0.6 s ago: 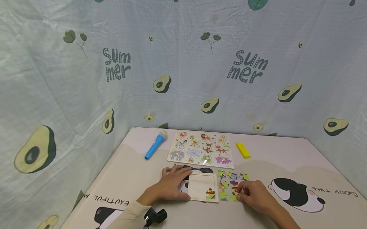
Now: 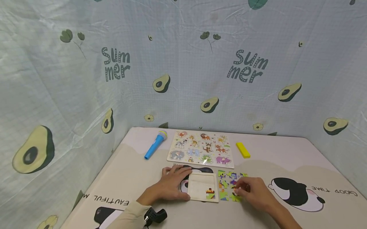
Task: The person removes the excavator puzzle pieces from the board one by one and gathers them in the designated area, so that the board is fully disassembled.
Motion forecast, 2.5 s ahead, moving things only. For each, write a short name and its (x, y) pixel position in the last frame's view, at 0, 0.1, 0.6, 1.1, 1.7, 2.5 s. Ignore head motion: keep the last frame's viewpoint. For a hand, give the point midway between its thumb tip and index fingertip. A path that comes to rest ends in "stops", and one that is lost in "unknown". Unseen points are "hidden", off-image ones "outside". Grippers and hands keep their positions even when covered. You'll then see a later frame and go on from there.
green and red-orange puzzle piece: (210, 194) (210, 194) (210, 194) (211, 192) (213, 190) (247, 192)
right hand: (232, 190) (229, 189) (207, 192) (206, 194) (208, 188) (240, 192)

